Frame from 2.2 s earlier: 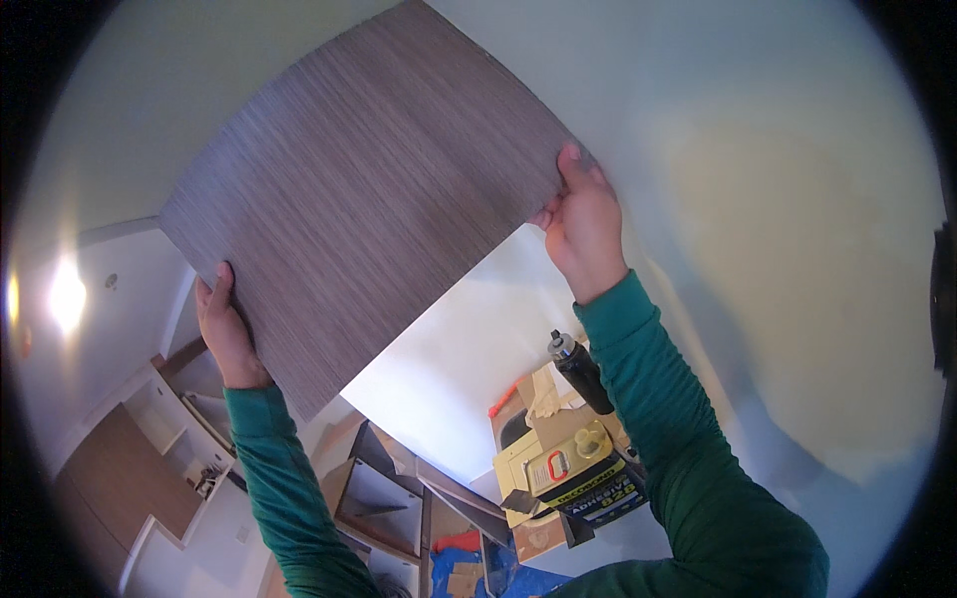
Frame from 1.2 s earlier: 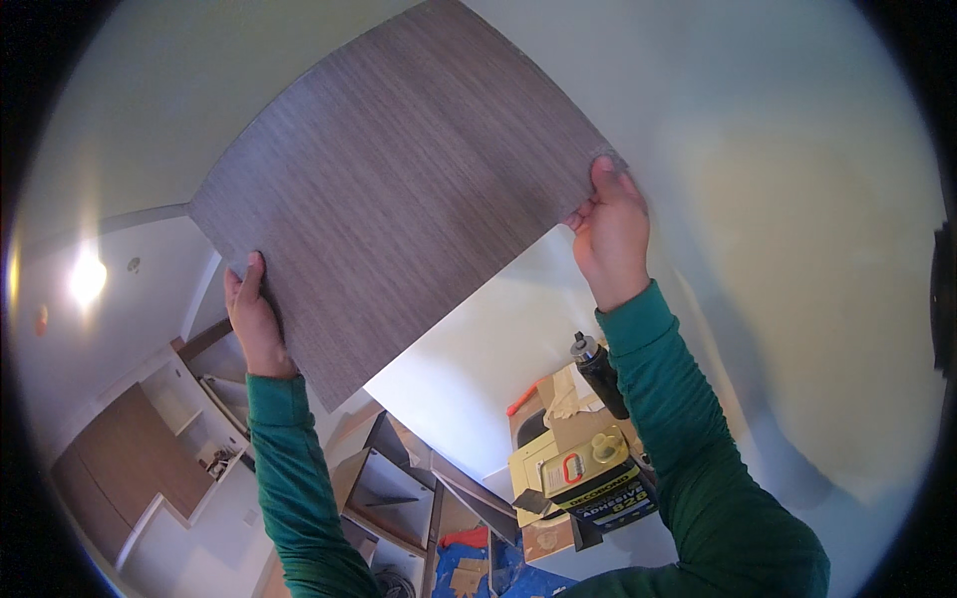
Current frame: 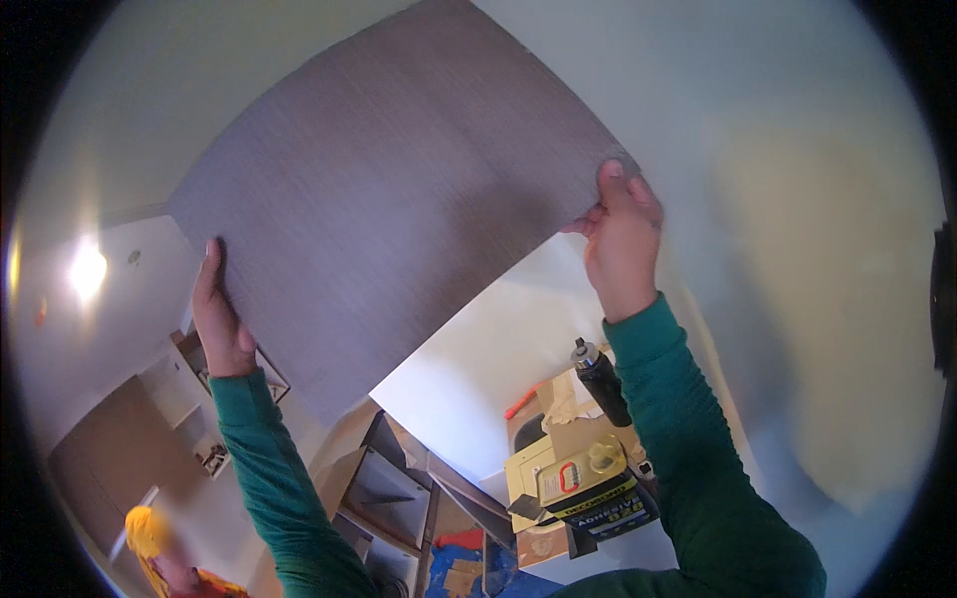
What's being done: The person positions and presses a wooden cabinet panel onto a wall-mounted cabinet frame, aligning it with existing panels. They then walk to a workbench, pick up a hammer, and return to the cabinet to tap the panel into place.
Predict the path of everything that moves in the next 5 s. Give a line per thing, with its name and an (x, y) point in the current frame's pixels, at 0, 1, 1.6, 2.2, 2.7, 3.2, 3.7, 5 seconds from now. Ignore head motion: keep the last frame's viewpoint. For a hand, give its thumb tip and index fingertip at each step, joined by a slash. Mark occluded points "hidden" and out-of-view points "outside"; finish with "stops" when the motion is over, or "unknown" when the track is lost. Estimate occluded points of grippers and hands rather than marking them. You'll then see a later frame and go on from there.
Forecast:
dark wood-grain laminate sheet: (396, 191) (388, 202) (375, 205) (394, 204) (416, 187) (422, 185) (404, 189) (400, 395)
left hand: (216, 242)/(242, 232) (247, 229)/(258, 226) (241, 229)/(247, 223) (232, 229)/(236, 228) (228, 231)/(239, 233) (231, 228)/(240, 234) (243, 231)/(249, 234) (273, 482)/(265, 461)
right hand: (612, 163)/(595, 176) (617, 160)/(604, 165) (617, 164)/(607, 159) (611, 167)/(600, 182) (590, 181)/(594, 209) (597, 181)/(593, 208) (602, 180)/(599, 202) (636, 381)/(640, 413)

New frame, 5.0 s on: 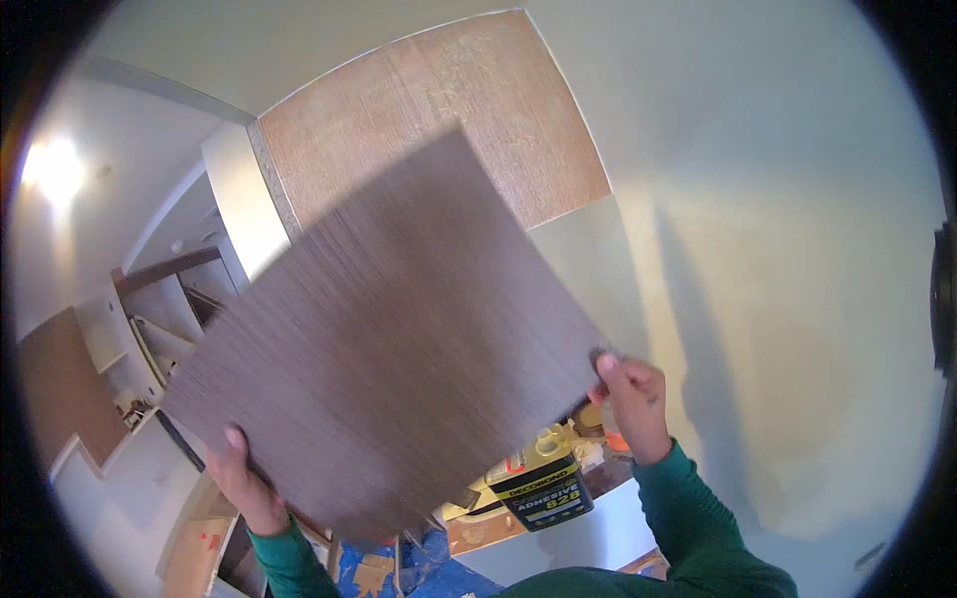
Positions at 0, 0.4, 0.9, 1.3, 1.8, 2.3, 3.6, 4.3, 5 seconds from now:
dark wood-grain laminate sheet: (392, 344) (490, 462) (505, 454) (504, 460) (495, 458) (491, 446) (485, 453) (469, 386) (423, 268)
left hand: (227, 429)/(216, 406) (330, 510)/(325, 481) (383, 489)/(382, 466) (377, 496)/(376, 474) (368, 502)/(367, 479) (364, 500)/(362, 475) (358, 503)/(358, 480) (299, 457)/(297, 428) (216, 298)/(222, 279)
right hand: (603, 360)/(602, 390) (666, 467)/(662, 476) (679, 494)/(681, 493) (670, 499)/(671, 504) (663, 498)/(664, 502) (664, 498)/(665, 503) (658, 502)/(661, 508) (646, 477)/(664, 444) (622, 357)/(641, 300)

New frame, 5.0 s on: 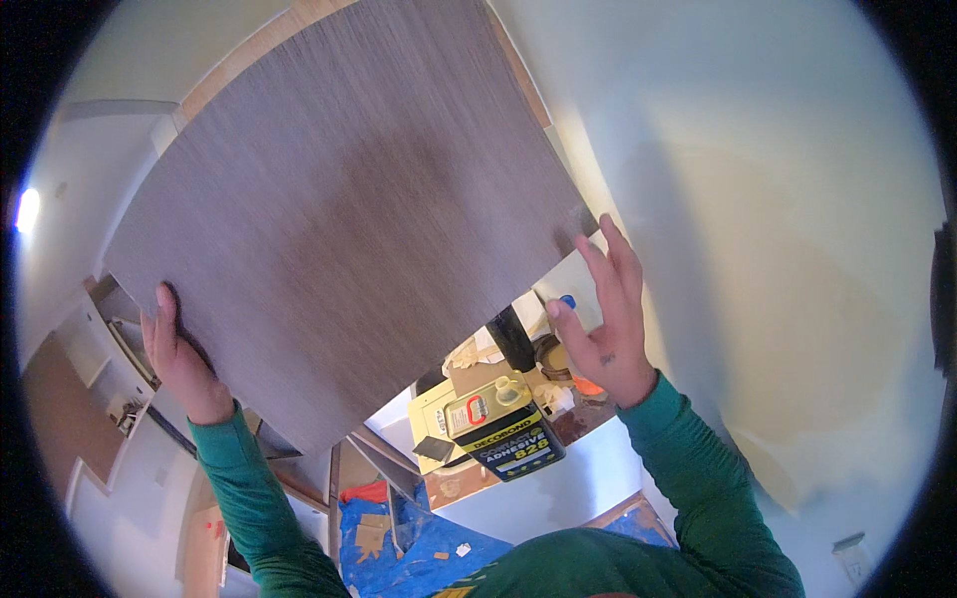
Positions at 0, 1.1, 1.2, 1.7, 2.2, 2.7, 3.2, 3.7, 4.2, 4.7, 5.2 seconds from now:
dark wood-grain laminate sheet: (351, 224) (339, 154) (339, 144) (340, 124) (333, 128) (339, 121) (337, 122) (341, 129) (336, 123) (342, 108) (341, 112)
left hand: (156, 292)/(162, 272) (177, 173)/(194, 167) (179, 168)/(197, 162) (189, 149)/(206, 148) (196, 140)/(213, 138) (206, 140)/(186, 134) (204, 135)/(182, 128) (195, 144)/(170, 135) (188, 154)/(165, 147) (198, 137)/(173, 132) (195, 135)/(170, 129)
right hand: (565, 303)/(581, 241) (524, 96)/(531, 34) (489, 40)/outside (500, 71)/(520, 46) (549, 120)/(520, 121) (533, 116)/(529, 104) (520, 120)/(512, 108) (515, 135)/(512, 119) (514, 127)/(523, 105) (514, 103)/(522, 89) (511, 107)/(522, 91)

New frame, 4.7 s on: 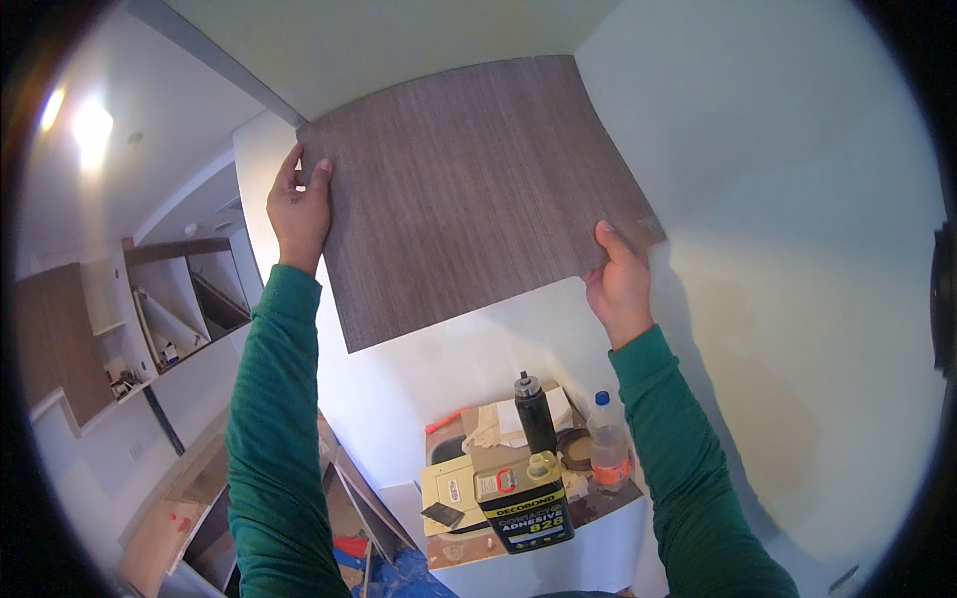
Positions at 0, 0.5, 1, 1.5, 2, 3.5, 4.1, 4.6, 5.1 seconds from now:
dark wood-grain laminate sheet: (470, 191) (468, 194) (468, 196) (469, 197) (468, 194) (466, 191) (467, 192) (480, 195) (494, 196)
left hand: (326, 164)/(298, 147) (324, 161)/(297, 144) (330, 163)/(304, 146) (331, 162)/(304, 146) (328, 161)/(304, 143) (333, 158)/(294, 143) (326, 157)/(298, 136) (520, 307)/(545, 253) (526, 274)/(556, 240)

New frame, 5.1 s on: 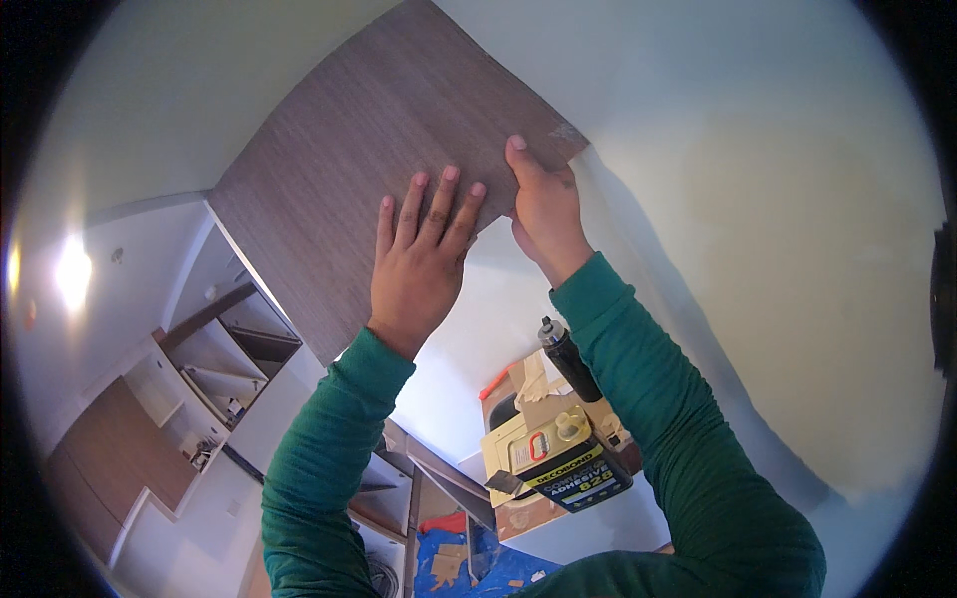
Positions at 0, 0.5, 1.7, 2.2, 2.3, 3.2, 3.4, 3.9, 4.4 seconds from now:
left hand: (462, 238)/(478, 189) (487, 225)/(499, 173) (486, 226)/(503, 181) (488, 225)/(506, 181) unknown
right hand: (520, 137)/(513, 133) (528, 133)/(504, 142) (544, 231)/(557, 164) (554, 229)/(550, 170) (546, 230)/(540, 171) (549, 224)/(548, 160) (551, 222)/(552, 159) (559, 220)/(559, 156) (564, 223)/(559, 154)

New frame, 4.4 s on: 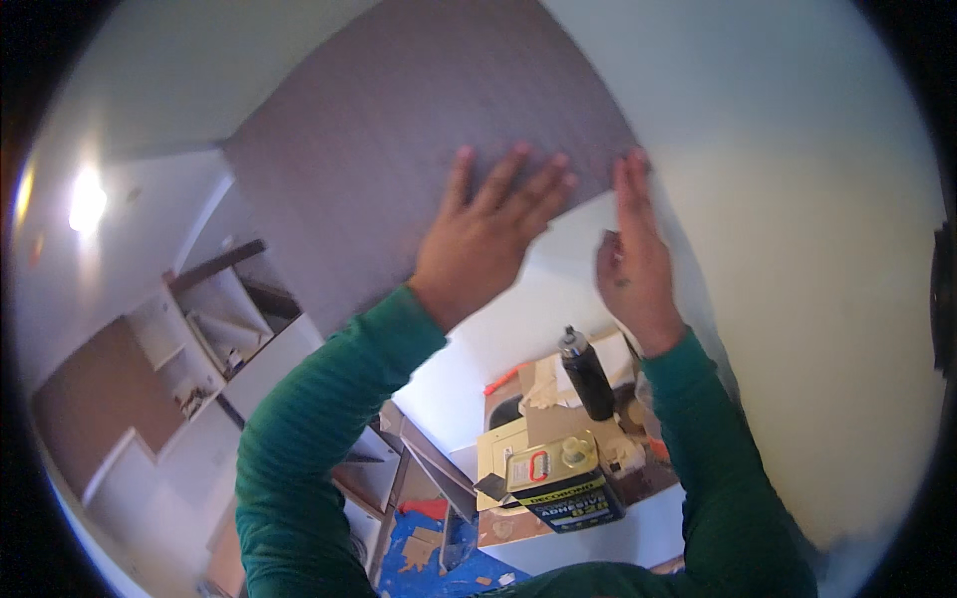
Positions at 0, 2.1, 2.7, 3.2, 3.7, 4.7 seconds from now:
left hand: (531, 227)/(563, 183) (567, 175)/(599, 141) (588, 147)/(621, 123) (583, 169)/(618, 138) (573, 193)/(634, 153) (576, 182)/(638, 162)
right hand: (617, 236)/(628, 157) (618, 252)/(646, 177) (614, 247)/(652, 169) (617, 254)/(648, 183) (615, 246)/(651, 177) (654, 338)/(684, 270)

